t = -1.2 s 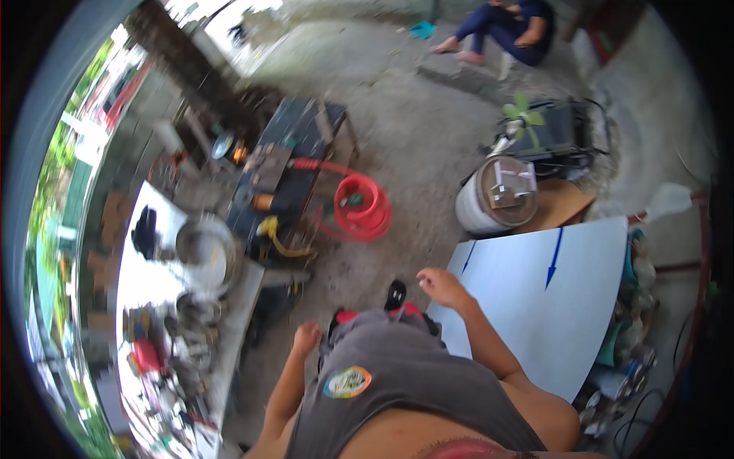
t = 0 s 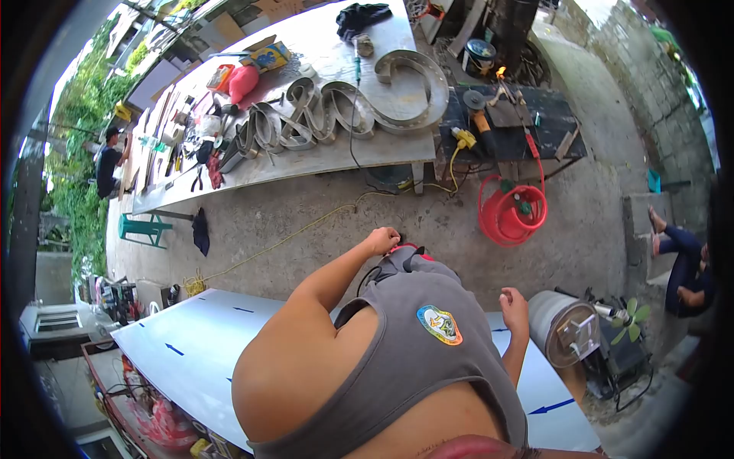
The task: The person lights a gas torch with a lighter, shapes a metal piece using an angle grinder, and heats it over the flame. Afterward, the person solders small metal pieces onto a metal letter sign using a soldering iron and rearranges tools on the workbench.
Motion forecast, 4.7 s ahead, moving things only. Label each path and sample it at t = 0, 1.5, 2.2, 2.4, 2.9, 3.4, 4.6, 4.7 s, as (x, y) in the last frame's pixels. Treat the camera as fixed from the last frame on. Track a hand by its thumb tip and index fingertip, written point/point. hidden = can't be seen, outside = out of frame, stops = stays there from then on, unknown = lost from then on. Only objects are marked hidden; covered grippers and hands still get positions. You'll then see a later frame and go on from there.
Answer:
left hand: (397, 239)/(397, 239) (287, 290)/(290, 289) (217, 251)/(222, 250) (188, 225)/(189, 223) (85, 176)/(77, 177) (96, 144)/(91, 142) (198, 115)/(196, 116) (192, 110)/(190, 111)
right hand: (502, 296)/(504, 289) (338, 252)/(342, 247) (243, 219)/(247, 215) (225, 193)/(229, 191) (211, 169)/(216, 167) (193, 169)/(198, 168) (198, 170)/(204, 170) (198, 170)/(204, 170)

